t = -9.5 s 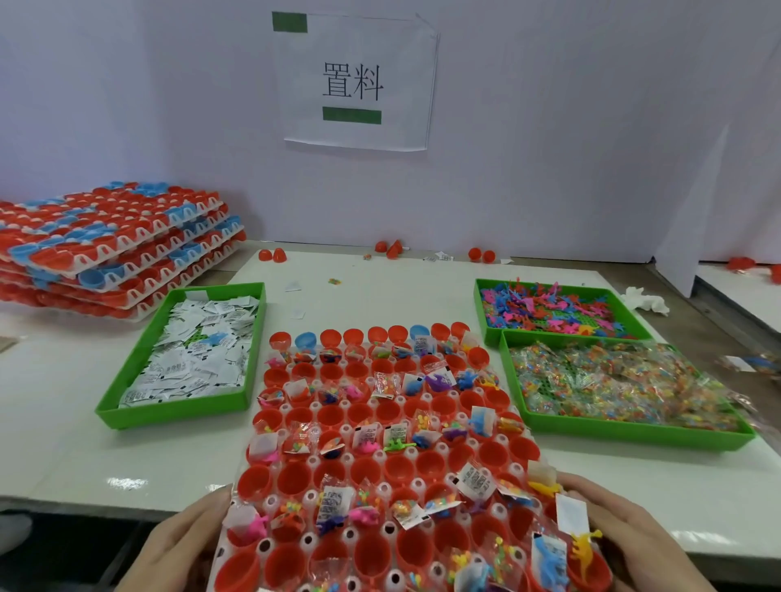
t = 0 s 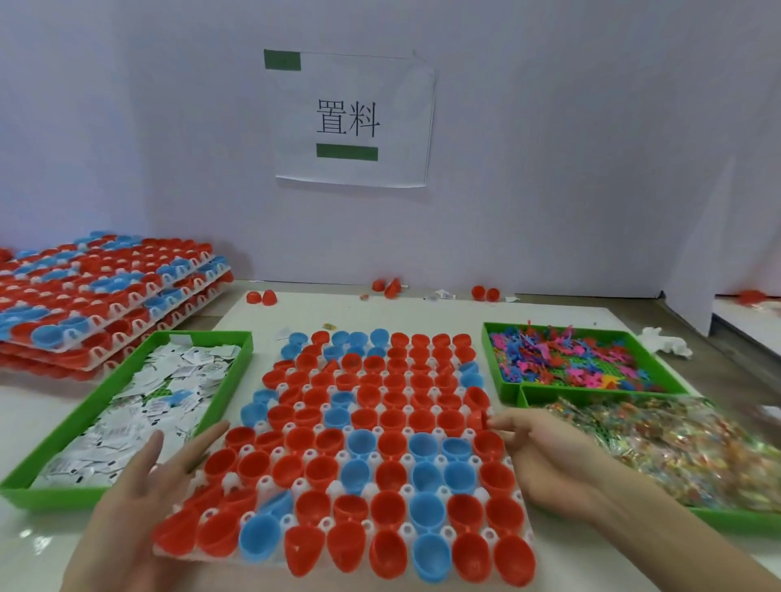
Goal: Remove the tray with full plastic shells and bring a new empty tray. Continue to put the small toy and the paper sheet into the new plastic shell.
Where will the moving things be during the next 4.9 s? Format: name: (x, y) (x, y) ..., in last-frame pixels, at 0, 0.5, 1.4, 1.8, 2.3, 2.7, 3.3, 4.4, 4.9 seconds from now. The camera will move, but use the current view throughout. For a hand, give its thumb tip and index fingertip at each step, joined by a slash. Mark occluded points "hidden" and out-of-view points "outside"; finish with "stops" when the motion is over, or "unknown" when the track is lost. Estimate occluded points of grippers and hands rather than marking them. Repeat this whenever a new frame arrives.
tray of empty red and blue shells: (364, 433) (373, 433) (382, 438) stops
right hand: (481, 430)/(452, 426) (494, 420)/(477, 413) (458, 386)/(465, 339) (431, 389)/(450, 349) (395, 374)/(403, 329) (346, 394)/(351, 355) (356, 366)/(359, 333) (370, 344)/(377, 311) (361, 541)/(354, 453)

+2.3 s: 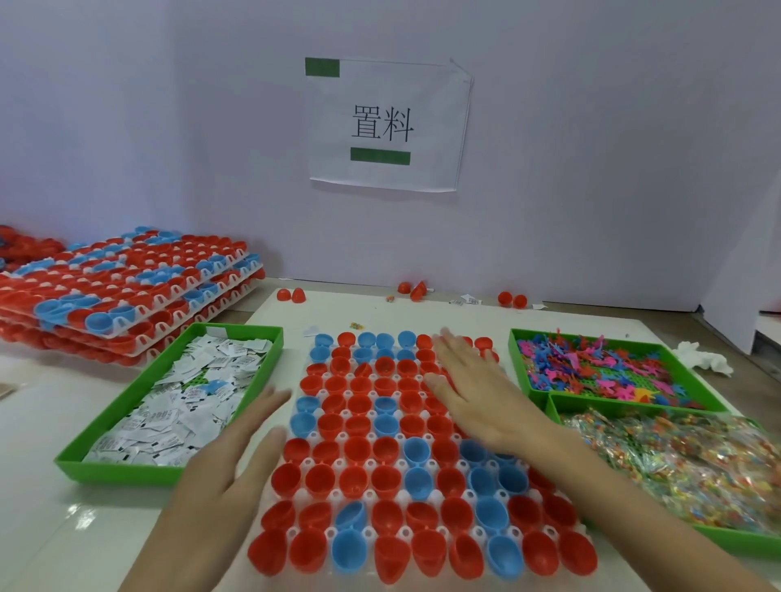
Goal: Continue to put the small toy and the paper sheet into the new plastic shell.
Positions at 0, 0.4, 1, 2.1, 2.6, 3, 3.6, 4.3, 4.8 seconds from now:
left hand: (291, 409)/(298, 386) (380, 383)/(370, 352) (379, 370)/(370, 341) (381, 341)/(376, 312) (398, 512)/(394, 431) (384, 518)/(397, 436) (372, 519)/(387, 444) (249, 402)/(244, 363) (252, 455)/(260, 413)
right hand: (424, 374)/(432, 331) (374, 392)/(379, 354) (385, 365)/(388, 333) (398, 344)/(406, 313) (391, 535)/(384, 449) (390, 534)/(383, 447) (382, 584)/(367, 570) (575, 434)/(563, 398) (637, 496)/(608, 464)

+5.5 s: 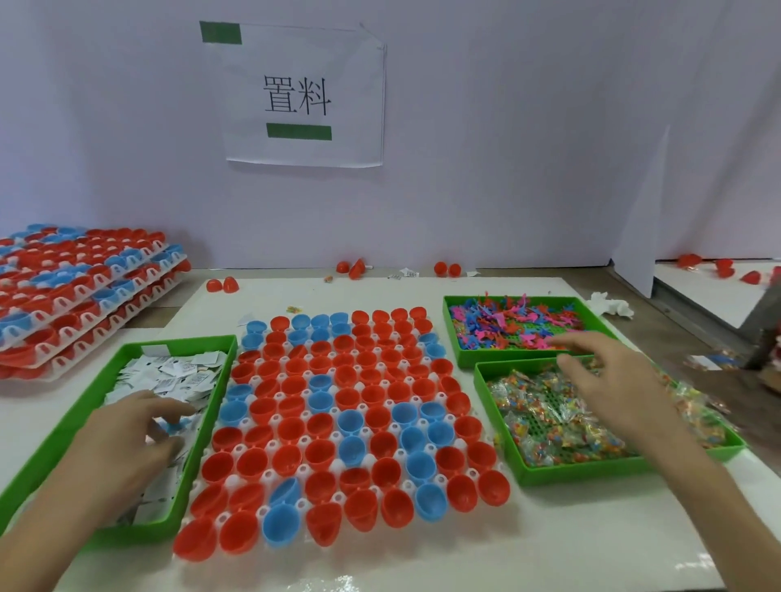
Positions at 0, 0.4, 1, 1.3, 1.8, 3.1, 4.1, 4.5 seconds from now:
small pink toy: hidden hidden hidden hidden hidden hidden (572, 271) (535, 355)
left hand: (175, 455)/(197, 422) (163, 455)/(182, 412) (150, 421)/(166, 393) (170, 421)/(173, 401) (180, 360)/(187, 340) (262, 321)/(265, 313) (156, 389)/(149, 410) (138, 381)/(137, 386)
right hand: (554, 355)/(540, 339) (520, 336)/(527, 334) (513, 332)/(514, 331) (524, 313)/(525, 314) (526, 317)/(526, 317) (525, 322)/(525, 324) (583, 254)/(581, 248) (537, 350)/(533, 345)

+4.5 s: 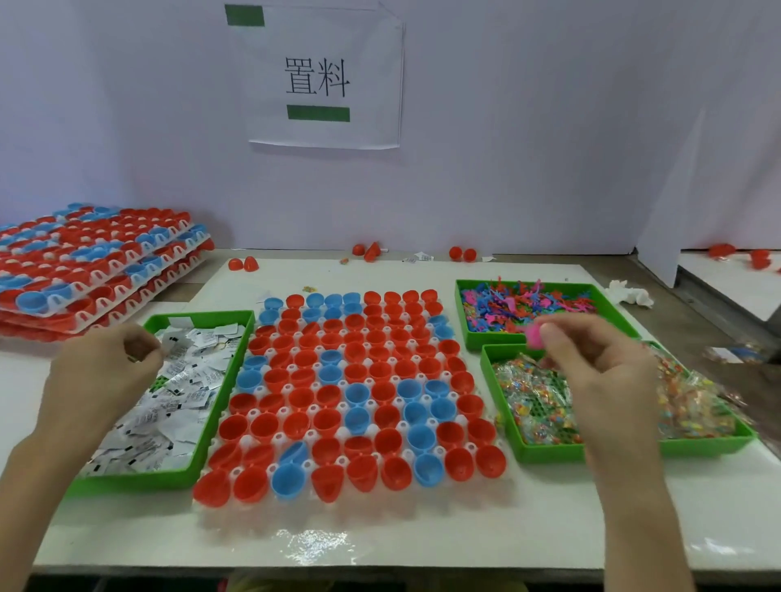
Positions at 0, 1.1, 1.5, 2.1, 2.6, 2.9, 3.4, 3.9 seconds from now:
small pink toy: (536, 334) (524, 432) (516, 458) (506, 459) (503, 453) (510, 455) (504, 467) (503, 462)
left hand: (164, 347)/(163, 351) (157, 365)/(154, 333) (152, 366)/(166, 345) (221, 319)/(230, 306) (245, 317)/(273, 318) (248, 307)/(273, 314) (355, 424)/(354, 408) (375, 488)/(377, 458)
right hand: (538, 330)/(534, 325) (515, 406)/(516, 429) (502, 428)/(511, 452) (493, 437)/(490, 458) (501, 431)/(488, 450) (489, 443)/(491, 454) (487, 436)/(492, 460) (487, 430)/(492, 455)

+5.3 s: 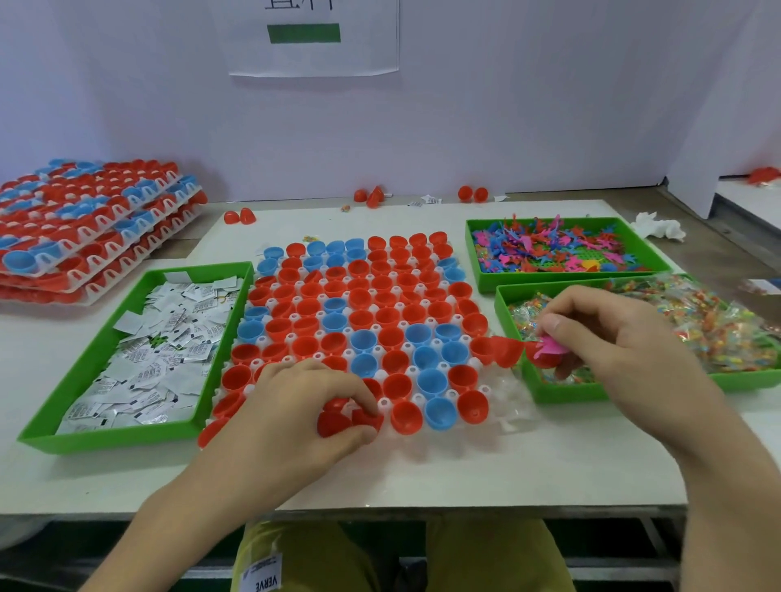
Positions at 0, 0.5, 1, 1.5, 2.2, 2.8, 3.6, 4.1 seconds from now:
small pink toy: (552, 347) (527, 344) (653, 276) (656, 279) (536, 330) (519, 339) (420, 318) (440, 289)
red hinged plastic shell: (519, 353) (501, 361) (497, 368) (514, 396) (504, 392) stops
small folded white paper sheet: hidden hidden hidden hidden hidden hidden (420, 285) (444, 278)
small folded white paper sheet: hidden hidden hidden hidden hidden hidden (402, 339) (393, 358)
left hand: (387, 433)/(393, 415) (475, 393)/(480, 338) (543, 385)/(513, 381) (569, 418)/(512, 386) (154, 348)/(163, 339) (128, 308)/(128, 306) (415, 327)/(413, 303) (389, 347)/(386, 320)
right hand: (540, 317)/(538, 339) (511, 314)/(515, 339) (665, 246)/(646, 259) (670, 250)/(650, 260) (530, 325)/(531, 311) (517, 333)/(516, 323) (430, 318)/(434, 295) (453, 287)/(469, 277)

